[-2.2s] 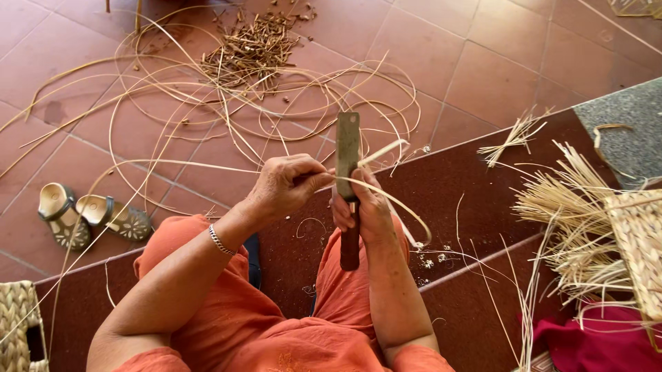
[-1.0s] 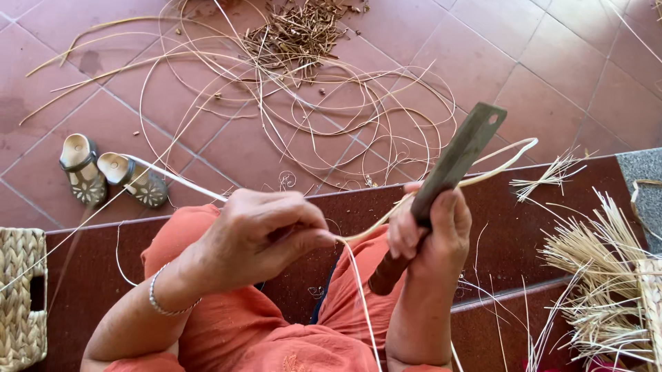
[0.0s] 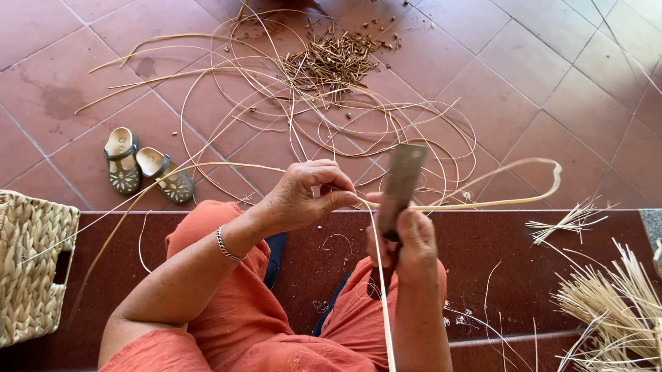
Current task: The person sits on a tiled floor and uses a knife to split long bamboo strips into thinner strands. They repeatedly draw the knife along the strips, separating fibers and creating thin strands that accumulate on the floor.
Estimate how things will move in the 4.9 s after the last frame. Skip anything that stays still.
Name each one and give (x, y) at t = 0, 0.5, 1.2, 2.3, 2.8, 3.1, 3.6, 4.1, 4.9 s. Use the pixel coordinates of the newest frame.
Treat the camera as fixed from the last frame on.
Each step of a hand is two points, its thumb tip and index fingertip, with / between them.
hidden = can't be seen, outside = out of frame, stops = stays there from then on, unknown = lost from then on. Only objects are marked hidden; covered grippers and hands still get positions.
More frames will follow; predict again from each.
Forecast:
flat-bladed knife with wooden handle: (394, 212) (381, 187) (379, 186) (395, 189) (358, 204) (348, 264) (270, 326) (396, 228) (421, 189)
long bamboo strip: (362, 202) (350, 189) (324, 182) (301, 159) (340, 186) (317, 285) (297, 319) (331, 250) (337, 205)
left hand: (353, 199)/(350, 192) (346, 195)/(349, 192) (325, 183)/(326, 186) (307, 161)/(313, 163) (332, 190)/(332, 186) (318, 285)/(315, 272) (227, 306)/(244, 300) (324, 244)/(326, 238) (332, 211)/(331, 204)
right hand: (417, 213)/(378, 194) (394, 167)/(366, 173) (387, 154)/(373, 163) (412, 162)/(381, 155) (376, 187)/(343, 184) (370, 264)/(334, 271) (323, 341)/(301, 335) (412, 228)/(372, 225) (443, 172)/(415, 163)

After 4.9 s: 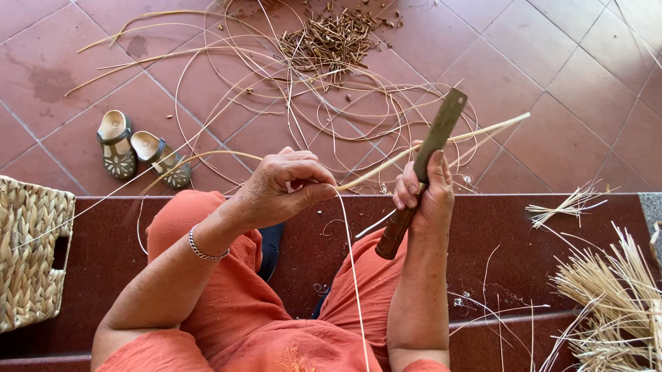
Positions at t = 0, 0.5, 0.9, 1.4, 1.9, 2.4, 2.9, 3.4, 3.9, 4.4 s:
flat-bladed knife with wooden handle: (423, 173) (361, 198) (377, 177) (380, 168) (388, 167) (384, 170) (362, 171) (374, 170) (357, 212) hidden
long bamboo strip: (337, 189) (340, 188) (338, 181) (328, 173) (314, 170) (304, 153) (346, 154) (351, 157) (334, 220) (349, 348)
left hand: (333, 194)/(331, 187) (332, 185)/(326, 177) (331, 183)/(332, 181) (327, 176)/(329, 174) (317, 174)/(321, 173) (310, 152)/(313, 153) (343, 161)/(344, 156) (341, 166)/(344, 158) (320, 226)/(320, 222) unknown
right hand: (446, 155)/(418, 145) (376, 189)/(349, 187) (391, 157)/(361, 164) (387, 140)/(367, 148) (393, 138)/(375, 146) (397, 146)/(371, 147) (371, 148)/(357, 161) (388, 147)/(363, 162) (380, 198)/(344, 223) (401, 344)/(343, 366)

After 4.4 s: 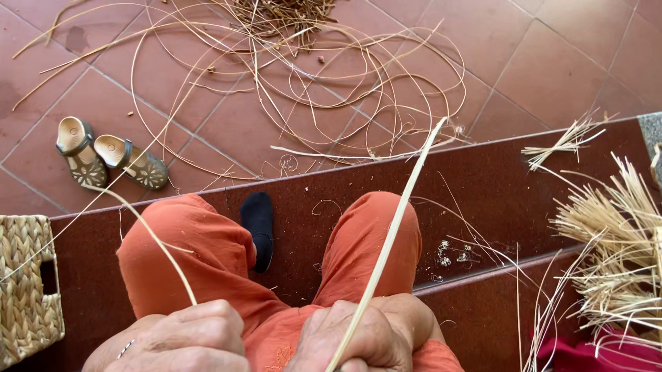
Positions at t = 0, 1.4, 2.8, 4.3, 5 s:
flat-bladed knife with wooden handle: hidden (343, 142) (320, 164) (311, 154) (312, 162)
long bamboo strip: (339, 356) (302, 200) (298, 183) (262, 167) (281, 153)
right hand: (394, 347)/outside (351, 118)/(328, 136) (329, 136)/(305, 159) (304, 107)/(290, 124) (312, 135)/(287, 145)

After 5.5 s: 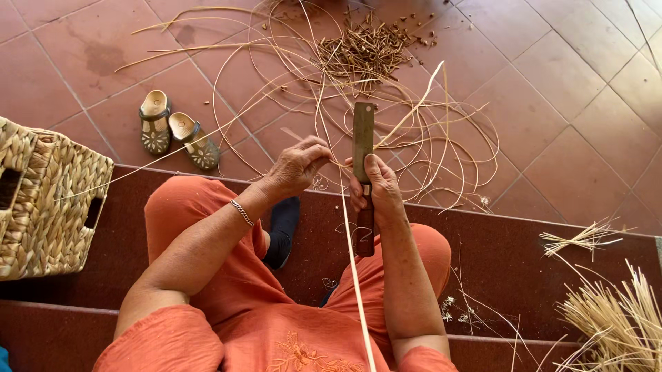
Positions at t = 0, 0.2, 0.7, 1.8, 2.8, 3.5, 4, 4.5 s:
flat-bladed knife with wooden handle: (363, 176) (365, 173) (378, 171) (372, 203) (386, 211) (395, 207) (389, 197) (366, 101)
long bamboo strip: (339, 166) (334, 166) (277, 152) (340, 166) (353, 184) (359, 173) (345, 164) (328, 115)
left hand: (333, 158)/(334, 154) (338, 169)/(335, 165) (304, 124)/(318, 128) (335, 175)/(345, 178) (342, 192)/(349, 194) (330, 190)/(341, 174) (317, 168)/(321, 163) (300, 172)/(299, 167)
right hand: (372, 156)/(348, 163) (371, 148)/(351, 155) (387, 138)/(369, 144) (374, 181)/(359, 184) (389, 190)/(375, 169) (397, 187)/(385, 165) (396, 170)/(382, 158) (383, 105)/(361, 76)

